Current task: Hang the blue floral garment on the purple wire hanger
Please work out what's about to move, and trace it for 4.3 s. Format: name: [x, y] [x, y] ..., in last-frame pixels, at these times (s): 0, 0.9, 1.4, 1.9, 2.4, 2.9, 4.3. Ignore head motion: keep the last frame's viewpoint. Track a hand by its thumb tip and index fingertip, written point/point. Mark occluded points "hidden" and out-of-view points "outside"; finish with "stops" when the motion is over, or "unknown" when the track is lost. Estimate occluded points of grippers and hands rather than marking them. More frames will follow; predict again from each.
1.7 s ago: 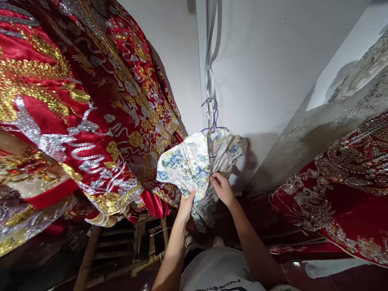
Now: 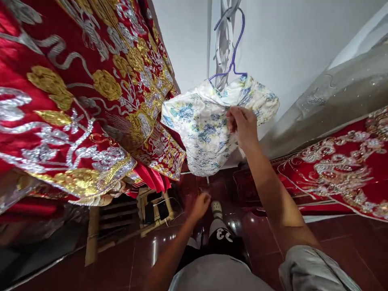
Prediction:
blue floral garment: [215, 121] [213, 133] stops
black smartphone: hidden hidden hidden [163, 214] [163, 215] [200, 212] [208, 194]

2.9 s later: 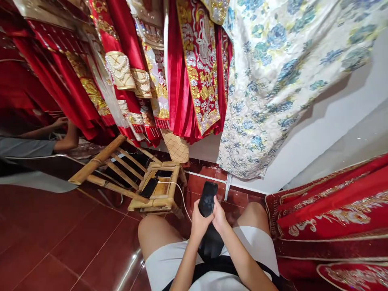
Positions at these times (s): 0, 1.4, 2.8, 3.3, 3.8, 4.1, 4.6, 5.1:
blue floral garment: [276, 81] [276, 81] [276, 81] [276, 81] [276, 81] [266, 74] [267, 64] [247, 147]
purple wire hanger: outside outside outside outside outside outside outside [271, 104]
black smartphone: [208, 199] [229, 164] [209, 168] [163, 184] stops
left hand: [211, 213]/[202, 200] [186, 186]/[191, 183] [209, 185]/[202, 168] [168, 194]/[161, 192] [173, 187]/[165, 184] [187, 182]/[181, 177] [201, 179]/[196, 170] [231, 147]/[221, 138]
right hand: [213, 196]/[207, 195] [236, 162]/[228, 160] [218, 166]/[211, 165] [242, 199]/[235, 203] [298, 79]/[338, 33] [312, 13]/outside [332, 20]/outside [270, 136]/[282, 113]

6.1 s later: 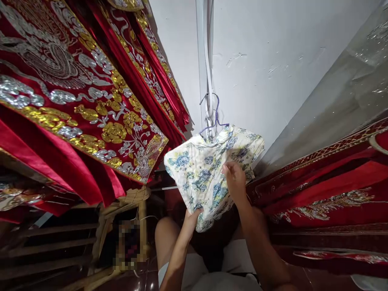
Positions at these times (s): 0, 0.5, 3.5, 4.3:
blue floral garment: [211, 171] [205, 173] [220, 170] [217, 206]
left hand: [201, 208]/[199, 197] [194, 212]/[196, 204] [204, 177]/[204, 181] [206, 188]/[209, 181]
right hand: [224, 166]/[222, 170] [213, 143]/[210, 151] [216, 194]/[220, 202] [209, 190]/[207, 186]

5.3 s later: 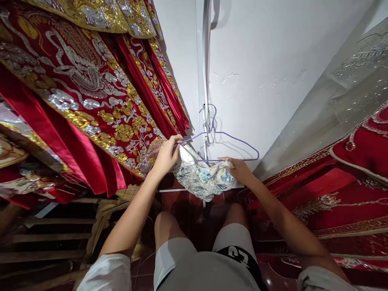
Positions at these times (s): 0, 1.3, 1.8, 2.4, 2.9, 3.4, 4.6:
blue floral garment: [205, 176] [213, 197] [196, 174] [194, 174] [196, 175] [207, 167] [215, 169]
purple wire hanger: [215, 145] [193, 151] [196, 149] [201, 144] stops
left hand: [180, 148]/[184, 144] [200, 144]/[203, 152] unknown
right hand: [226, 166]/[226, 165] [218, 188]/[212, 184] [220, 194]/[214, 199] [208, 185]/[207, 189] [209, 194]/[212, 205] [210, 163]/[210, 170] [209, 181]/[210, 190]

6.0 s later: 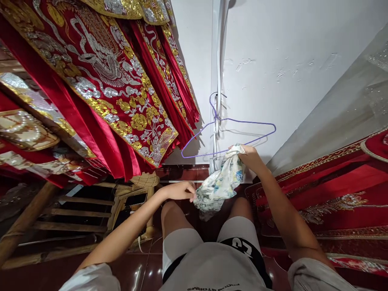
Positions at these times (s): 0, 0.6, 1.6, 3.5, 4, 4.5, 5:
blue floral garment: [221, 182] [234, 171] [206, 170] [221, 163] [223, 158] [202, 191] [216, 173]
purple wire hanger: [223, 133] [223, 133] [221, 133] hidden [206, 116] [193, 160] [205, 145]
left hand: [197, 198]/[192, 202] [230, 178]/[227, 169] [184, 140]/[188, 140] [182, 163]/[180, 164] [191, 138]/[185, 127] [198, 163]/[199, 164] [188, 148]/[187, 129]
right hand: [238, 156]/[230, 154] [240, 159]/[230, 157] [228, 160]/[222, 159] unknown

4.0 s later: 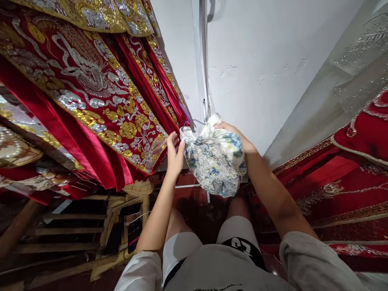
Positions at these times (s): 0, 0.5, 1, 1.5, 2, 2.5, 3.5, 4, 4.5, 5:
blue floral garment: [215, 160] [196, 194] [208, 175] [208, 162] [219, 160] [198, 167] [209, 157] [209, 156] [206, 158] [206, 152]
purple wire hanger: [193, 121] [184, 164] [194, 149] [215, 122] [207, 127] stops
left hand: [183, 143]/[176, 132] [190, 166]/[191, 167] [179, 152]/[177, 134] [187, 159]/[185, 155] [200, 182]/[198, 177] [202, 192]/[199, 183] [204, 184]/[199, 181] [209, 180]/[207, 184] [205, 143]/[206, 139] [161, 147]/[162, 152]
right hand: [213, 127]/[210, 135] [202, 177]/[201, 167] [247, 147]/[247, 156] [262, 132]/[254, 137] [256, 159]/[259, 158] [204, 171]/[207, 174] [205, 179]/[207, 186] [212, 137]/[214, 145] [208, 135]/[209, 143] [209, 163]/[211, 170]

